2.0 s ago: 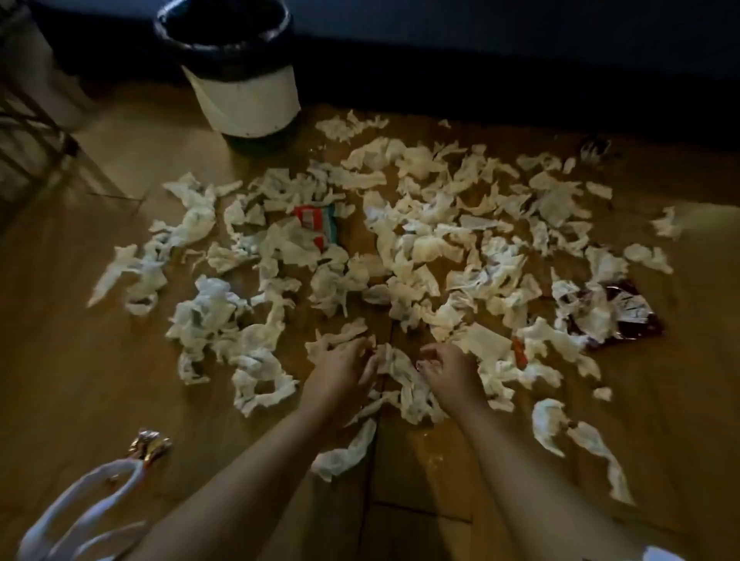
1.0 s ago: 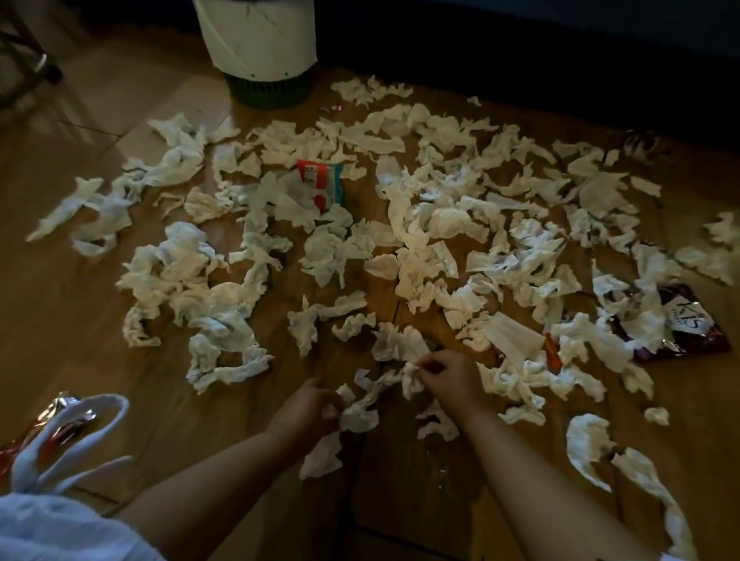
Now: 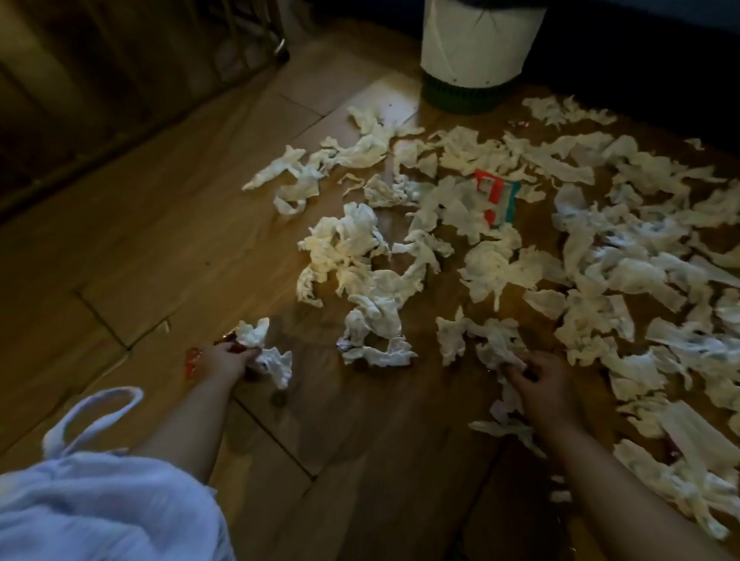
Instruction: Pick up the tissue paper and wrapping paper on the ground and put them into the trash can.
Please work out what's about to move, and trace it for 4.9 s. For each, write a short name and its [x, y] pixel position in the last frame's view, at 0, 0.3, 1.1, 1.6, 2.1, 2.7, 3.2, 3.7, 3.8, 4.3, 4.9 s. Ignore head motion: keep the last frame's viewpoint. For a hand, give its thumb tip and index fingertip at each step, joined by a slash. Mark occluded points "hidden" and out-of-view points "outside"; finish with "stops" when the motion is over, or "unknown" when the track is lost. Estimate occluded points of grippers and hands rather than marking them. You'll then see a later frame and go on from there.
red and silver foil wrapper: [208, 352] [262, 342] [311, 372] [334, 390] [441, 429] [484, 434] [485, 440] [488, 421] [503, 419] outside outside
small bunch of white tissues: [266, 353] [299, 361] [329, 376] [340, 356] [450, 405] [493, 411] [492, 414] [494, 400] [504, 392] [674, 5] outside
bunch of torn white tissues: [503, 356] [497, 388] [482, 421] [481, 340] [567, 386] [542, 535] [625, 473] [610, 441] [623, 439] outside outside
left hand: [261, 350]/[241, 350] [285, 358]/[282, 352] [316, 374]/[301, 351] [340, 362]/[337, 362] [446, 402]/[439, 395] [493, 408]/[483, 404] [497, 412]/[479, 403] [499, 393]/[485, 389] [507, 385]/[497, 384] outside outside
right hand: [506, 363]/[510, 355] [496, 395]/[496, 387] [491, 430]/[495, 396] [493, 349]/[497, 337] [569, 394]/[574, 357] [566, 523]/[550, 492] [616, 475]/[640, 460] [614, 435]/[629, 434] [627, 431]/[646, 440] outside outside

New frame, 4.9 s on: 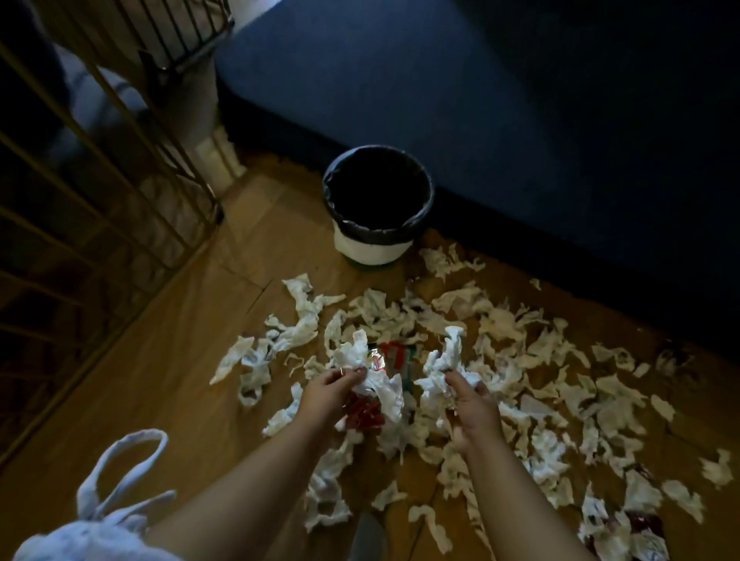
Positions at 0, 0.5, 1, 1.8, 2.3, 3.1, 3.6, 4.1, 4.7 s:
red and silver foil wrapper: [364, 407] [347, 238] hidden hidden hidden hidden hidden hidden hidden
small bunch of white tissues: [372, 375] [350, 216] [351, 205] hidden hidden hidden hidden hidden hidden
bunch of torn white tissues: [444, 368] [392, 214] [373, 194] hidden hidden hidden hidden hidden hidden
crumpled white tissue clump: [283, 414] [283, 414] [283, 414] [283, 414] [283, 414] [296, 433] [314, 441] [309, 435] [279, 395]
wad of white tissue sheets: [325, 463] [325, 463] [325, 463] [325, 463] [325, 463] [327, 449] [373, 424] [352, 427] [348, 380]
left hand: [367, 372]/[367, 374] [347, 215]/[347, 226] [351, 187]/[350, 195] [307, 340]/[312, 345] [287, 447]/[290, 444] [301, 435]/[302, 422] [310, 435]/[313, 434] [307, 427]/[309, 429] [267, 386]/[273, 385]
right hand: [439, 374]/[449, 378] [387, 209]/[392, 219] [387, 188]/[394, 195] [341, 354]/[338, 346] [330, 457]/[330, 449] [344, 434]/[346, 428] [371, 433]/[387, 425] [356, 430]/[362, 424] [351, 390]/[365, 390]

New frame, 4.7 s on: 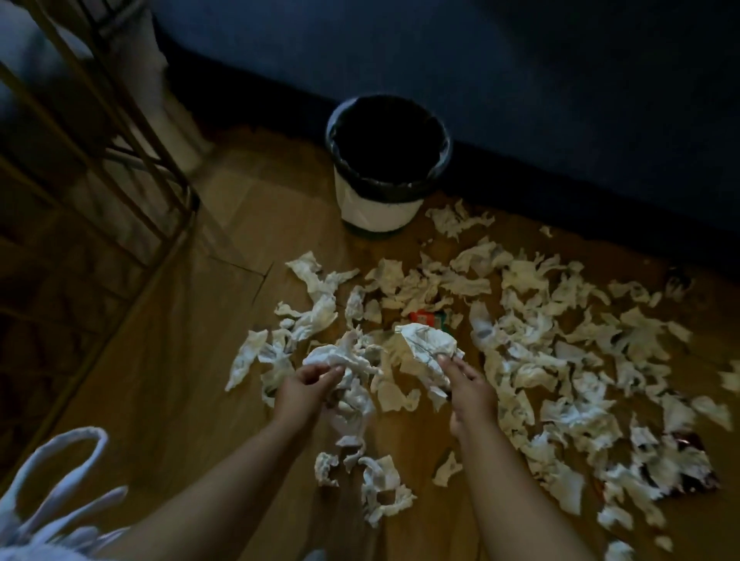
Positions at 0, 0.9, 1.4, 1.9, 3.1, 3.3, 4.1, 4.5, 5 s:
crumpled white tissue clump: [349, 379] [382, 149] hidden hidden hidden hidden hidden hidden hidden
wad of white tissue sheets: [428, 347] [423, 109] hidden hidden hidden hidden hidden hidden hidden
bunch of twisted white tissue scraps: hidden hidden hidden [373, 407] [347, 467] [351, 467] [391, 513] [385, 505] [322, 421]
bunch of crumpled white tissues: [383, 486] [383, 486] [383, 486] [383, 486] [370, 482] [389, 467] [468, 479] [434, 467] [390, 402]
left hand: [341, 370]/[343, 368] [388, 129]/[389, 134] [400, 132]/[395, 138] [395, 234]/[392, 233] [327, 483]/[348, 431] [333, 482]/[348, 430] [376, 521]/[388, 506] [365, 500]/[370, 487] [311, 429]/[305, 421]
right hand: [438, 357]/[445, 356] [424, 116]/[429, 125] [434, 135]/[430, 138] [439, 249]/[431, 247] [372, 478]/[367, 473] [391, 467]/[388, 457] [469, 481]/[489, 468] [434, 471]/[440, 456] [391, 407]/[396, 394]

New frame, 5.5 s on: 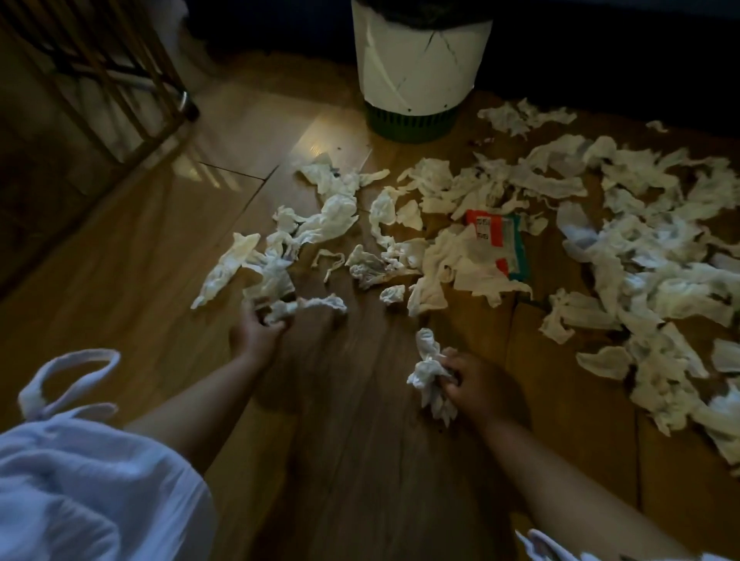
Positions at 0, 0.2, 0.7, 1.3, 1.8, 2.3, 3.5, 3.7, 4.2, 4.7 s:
bunch of twisted white tissue scraps: [298, 307] [284, 280] [331, 303] [359, 311] [311, 307] [310, 191] outside hidden hidden hidden
bunch of crumpled white tissues: [431, 376] [430, 376] [576, 329] [468, 348] [410, 307] [470, 218] outside outside hidden hidden
left hand: [283, 321]/[272, 300] [273, 298]/[260, 285] [319, 335]/[313, 318] [357, 333]/[344, 310] [317, 329]/[300, 314] [331, 251]/[304, 251] outside outside outside [305, 205]/[307, 203]
right hand: [440, 372]/[433, 347] [442, 372]/[435, 349] [578, 333]/[594, 343] [467, 341]/[477, 311] [407, 303]/[420, 275] [467, 193]/[499, 222] outside outside outside [382, 232]/[383, 228]

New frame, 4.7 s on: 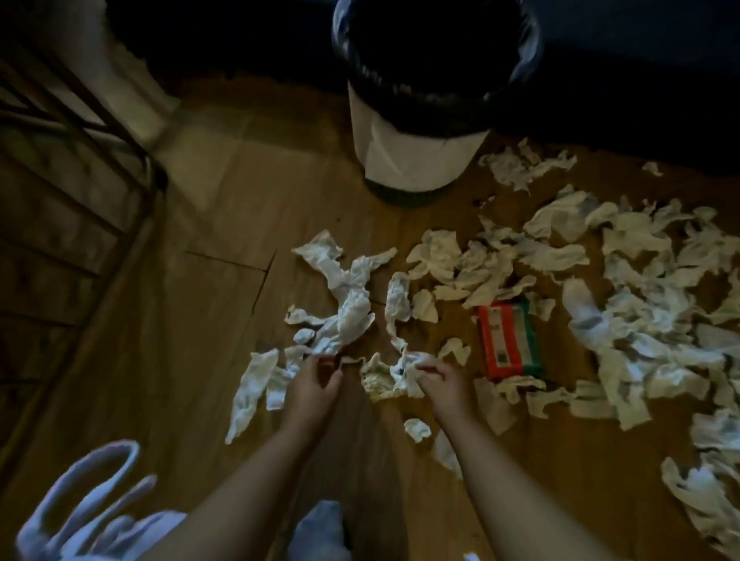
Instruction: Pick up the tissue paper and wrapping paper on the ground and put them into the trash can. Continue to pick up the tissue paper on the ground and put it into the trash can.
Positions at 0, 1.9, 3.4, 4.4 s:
red, white and teal wrapper: [509, 340] [505, 326] [469, 62] hidden
long white tissue bunch: [253, 393] [366, 316] [405, 116] hidden
stained crumpled tissue wad: [393, 376] [494, 335] [470, 35] hidden
left hand: [340, 370]/[337, 356] [367, 329]/[363, 317] [405, 101]/[381, 100] [455, 24]/[441, 23]
right hand: [413, 372]/[412, 362] [502, 339]/[528, 324] [483, 36]/[478, 44] [484, 165]/[480, 162]

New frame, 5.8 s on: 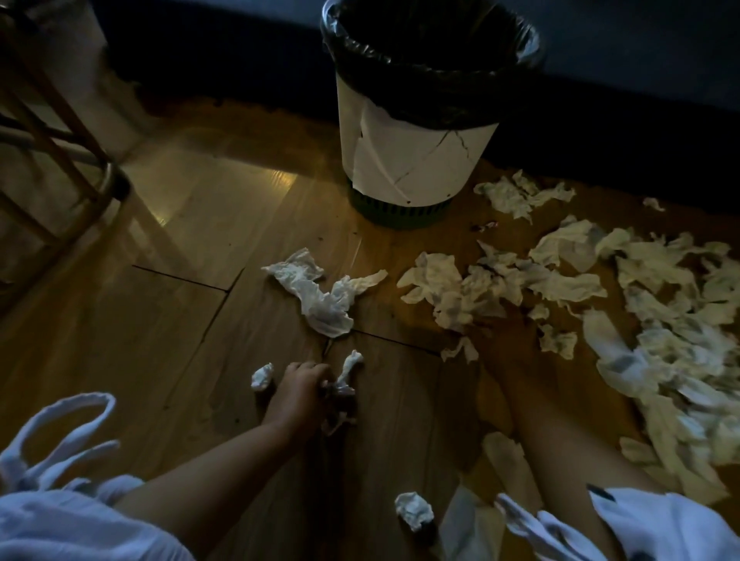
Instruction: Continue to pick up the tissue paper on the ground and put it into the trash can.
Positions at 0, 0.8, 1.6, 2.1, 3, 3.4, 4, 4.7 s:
crumpled white tissue bundle: [328, 304] [328, 304] [330, 309] [345, 304] [353, 318] [371, 287] outside hidden
off-white tissue bundle: [457, 298] [393, 345] [387, 359] [427, 286] [420, 327] [451, 290] outside hidden
left hand: [330, 395]/[338, 372] [342, 413]/[308, 358] [317, 321]/[311, 306] [322, 313]/[333, 313] [349, 338]/[332, 314] [365, 305]/[343, 280] outside outside/[398, 7]
right hand: [465, 327]/[482, 314] [404, 354]/[399, 332] [391, 375]/[386, 354] [430, 309]/[436, 304] [412, 322]/[420, 329] [450, 284]/[451, 281] outside outside

